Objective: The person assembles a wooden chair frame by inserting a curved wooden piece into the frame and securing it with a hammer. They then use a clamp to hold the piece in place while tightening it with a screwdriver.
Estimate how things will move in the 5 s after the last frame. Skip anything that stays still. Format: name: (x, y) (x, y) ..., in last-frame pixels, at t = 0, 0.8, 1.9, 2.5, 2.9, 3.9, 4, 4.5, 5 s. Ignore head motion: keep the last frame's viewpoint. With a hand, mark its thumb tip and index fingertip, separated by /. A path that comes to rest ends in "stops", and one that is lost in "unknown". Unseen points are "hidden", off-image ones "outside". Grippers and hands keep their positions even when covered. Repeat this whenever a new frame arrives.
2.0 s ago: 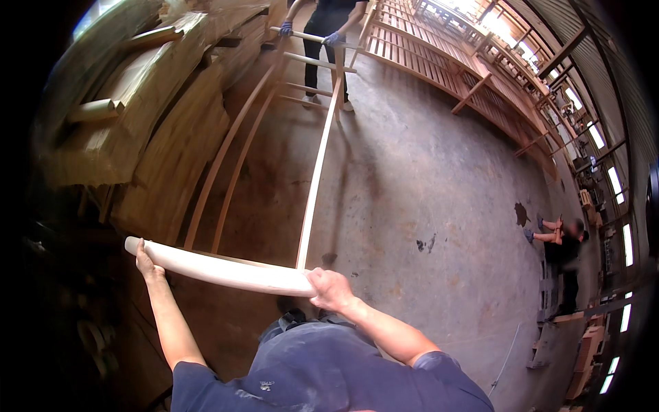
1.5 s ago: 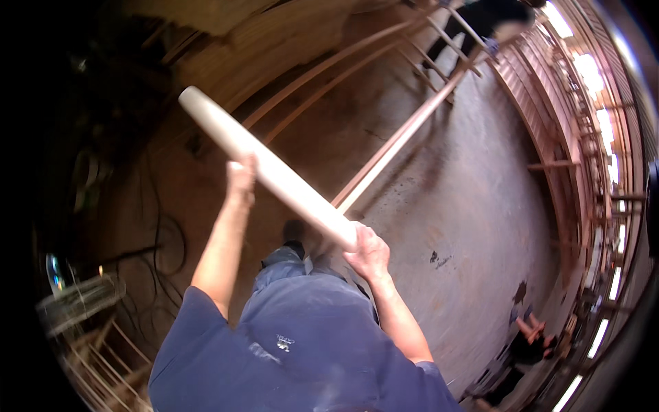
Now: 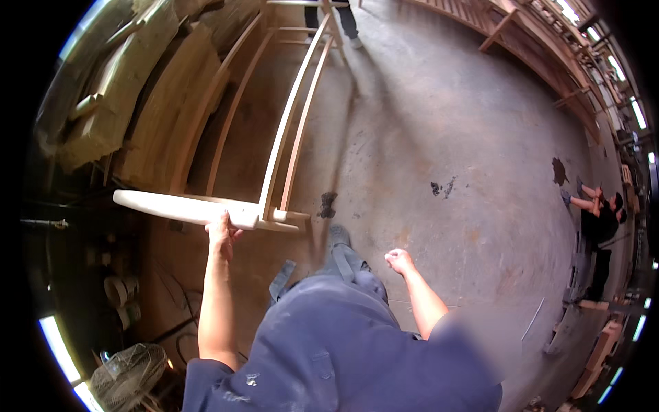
long wooden bench frame: (257, 134) (305, 178) hidden hidden hidden hidden hidden hidden hidden
left hand: (224, 210)/(225, 214) (361, 296)/(356, 300) (517, 377)/(515, 374) (507, 373)/(508, 371) outside outside outside outside outside
right hand: (385, 257)/(388, 257) (398, 357)/(396, 357) (433, 379)/(430, 378) outside outside outside outside outside outside

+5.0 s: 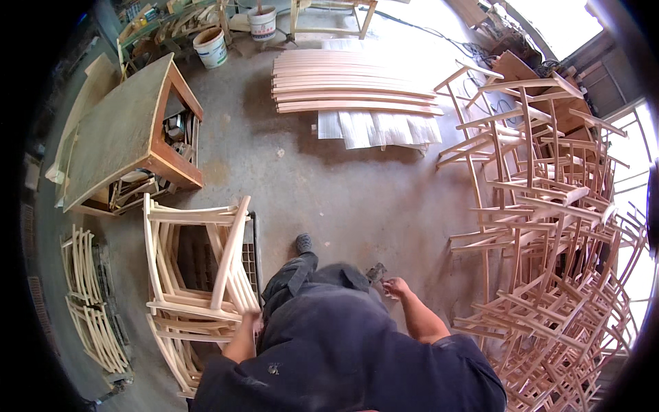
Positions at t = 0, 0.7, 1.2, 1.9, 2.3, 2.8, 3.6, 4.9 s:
long wooden rail: (355, 95) (355, 95) (355, 95) (355, 95) (311, 106) (313, 75) (327, 63) (342, 71)
long wooden rail: (358, 106) (358, 106) (358, 106) (358, 106) (332, 119) (333, 85) (327, 66) (336, 59)
left hand: (259, 309)/(260, 313) (225, 142)/(225, 145) (230, 94)/(229, 97) (263, 101)/(257, 103) (266, 99)/(262, 101) (263, 64)/(261, 64) (282, 30)/(278, 34) (290, 31)/(277, 35)
right hand: (380, 289)/(380, 287) (332, 155)/(331, 159) (307, 123)/(309, 127) (269, 118)/(272, 125) (286, 117)/(286, 122) (305, 77)/(292, 75) (290, 45)/(289, 53) (295, 37)/(292, 40)

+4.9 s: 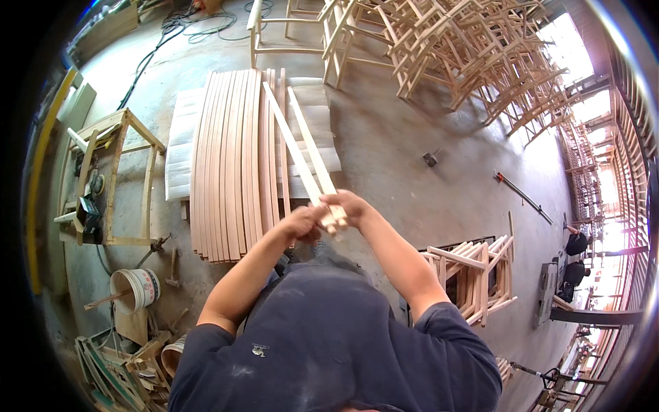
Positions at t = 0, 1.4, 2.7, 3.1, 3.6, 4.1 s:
long wooden rail: (293, 149) (436, 216) (525, 185) (526, 185) (526, 173) (533, 167)
long wooden rail: (312, 149) (418, 213) (510, 198) (516, 192) (517, 178) (524, 174)
left hand: (323, 205)/(325, 227) (411, 191)/(401, 205) (489, 200)/(482, 204) (505, 178)/(499, 183) (515, 170)/(514, 172) (516, 167)/(515, 169)
right hand: (321, 199)/(317, 204) (448, 310)/(449, 306) (495, 215)/(488, 223) (509, 189)/(505, 192) (516, 172)/(509, 178) (524, 159)/(518, 169)

